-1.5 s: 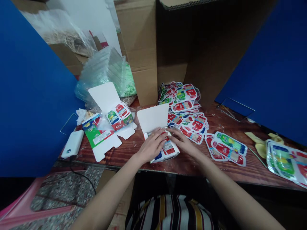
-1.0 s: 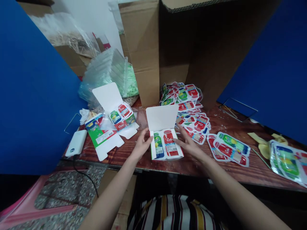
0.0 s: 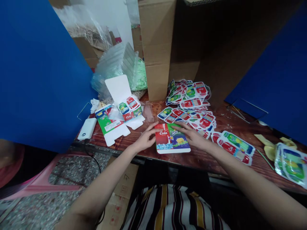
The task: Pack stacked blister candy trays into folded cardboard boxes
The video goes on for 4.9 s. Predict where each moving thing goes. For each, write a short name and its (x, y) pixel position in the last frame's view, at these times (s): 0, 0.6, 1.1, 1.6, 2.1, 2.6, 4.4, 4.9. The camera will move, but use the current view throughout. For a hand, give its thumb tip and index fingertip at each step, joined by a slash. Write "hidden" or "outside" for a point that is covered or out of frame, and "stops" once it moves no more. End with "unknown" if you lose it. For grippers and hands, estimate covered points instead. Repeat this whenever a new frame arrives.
red and green Cola/Sprite candy box: (172, 138) (171, 141) (171, 142) (170, 140) (171, 141) (170, 140) (211, 138) (211, 138)
left hand: (157, 137)/(163, 131) (155, 147)/(165, 141) (163, 160)/(165, 144) (162, 155)/(167, 145) (162, 158)/(168, 148) (162, 156)/(164, 150) (157, 134)/(154, 125) (121, 103)/(120, 106)
right hand: (180, 135)/(172, 126) (185, 162)/(176, 141) (182, 160)/(175, 141) (182, 155)/(174, 143) (189, 158)/(181, 149) (186, 160)/(176, 154) unknown

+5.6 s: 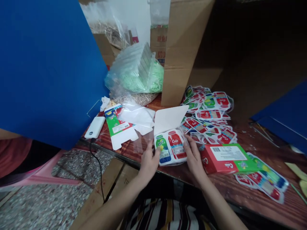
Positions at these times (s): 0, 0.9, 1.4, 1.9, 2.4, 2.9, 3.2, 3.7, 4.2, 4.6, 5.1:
red and green Cola/Sprite candy box: (170, 147) (174, 147) (174, 147) (175, 146) (173, 146) (174, 147) (174, 146) (174, 149) (172, 153) (172, 156) (170, 158)
left hand: (157, 146)/(154, 138) (163, 148)/(161, 138) (167, 150)/(168, 141) (184, 157)/(187, 148) (183, 157)/(186, 149) (175, 148)/(179, 142) (164, 140)/(158, 130) (163, 140)/(162, 135) (159, 148)/(163, 143) (155, 154)/(165, 146) (153, 158)/(161, 156)
right hand: (185, 144)/(185, 134) (177, 153)/(175, 143) (182, 154)/(181, 141) (190, 152)/(192, 140) (186, 152)/(185, 138) (187, 147)/(180, 142) (185, 142)/(189, 129) (183, 143)/(181, 134) (183, 156)/(180, 144) (184, 167)/(177, 156) (176, 186)/(174, 159)

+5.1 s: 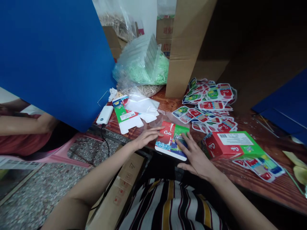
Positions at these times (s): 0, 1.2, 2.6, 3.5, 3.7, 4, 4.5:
red and green Cola/Sprite candy box: (173, 140) (172, 138) (172, 141) (180, 129) (172, 125) stops
clear plastic bag: (141, 103) (141, 103) (141, 103) (144, 106) (141, 98) (145, 100) (177, 132)
left hand: (158, 139)/(164, 137) (161, 151)/(166, 142) (164, 155)/(164, 151) (143, 102)/(144, 99) (138, 74)/(136, 67) (163, 70)/(163, 46) (221, 125)/(220, 116)
right hand: (177, 162)/(176, 140) (184, 157)/(179, 148) (184, 146)/(187, 136) (186, 141)/(202, 129) (176, 136)/(194, 123) (176, 136)/(197, 120) (247, 112)/(236, 114)

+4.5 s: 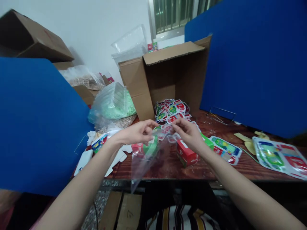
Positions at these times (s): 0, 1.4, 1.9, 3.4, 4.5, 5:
clear plastic bag: (149, 153) (191, 157) (196, 159) (185, 208) (193, 132) (189, 128)
left hand: (160, 140)/(162, 132) (188, 155)/(182, 155) (195, 154)/(187, 156) (213, 186)/(209, 186) (184, 135)/(181, 139) (181, 133)/(178, 136)
right hand: (173, 125)/(172, 127) (217, 142)/(217, 144) (214, 148)/(215, 137) (211, 188)/(204, 172) (204, 132)/(205, 135) (194, 130)/(195, 129)

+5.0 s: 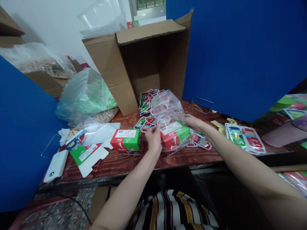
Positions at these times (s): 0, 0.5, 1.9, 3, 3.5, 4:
clear plastic bag: (169, 119) (170, 120) (177, 126) (178, 137) (178, 135) (176, 137)
left hand: (161, 124)/(159, 127) (160, 127)/(159, 132) (160, 134)/(162, 136) (159, 138)/(161, 139) (176, 150)/(156, 129) (178, 154)/(160, 130)
right hand: (174, 120)/(175, 120) (176, 123)/(179, 123) (198, 152)/(200, 143) (193, 152)/(196, 153) (203, 137)/(199, 123) (205, 146)/(194, 128)

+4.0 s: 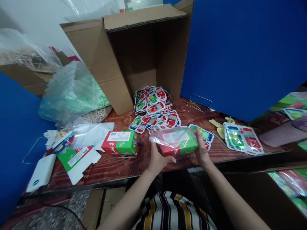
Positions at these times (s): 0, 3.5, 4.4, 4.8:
red and green Cola/Sprite candy box: (177, 142) (176, 145) (180, 164) (180, 164)
clear plastic bag: (173, 139) (174, 150) (179, 172) (189, 174)
left hand: (176, 160)/(156, 132) (168, 136)/(168, 137) (152, 169)/(158, 176) (173, 182)/(166, 174)
right hand: (205, 150)/(193, 129) (183, 135)/(175, 137) (192, 184)/(188, 176) (200, 177)/(197, 179)

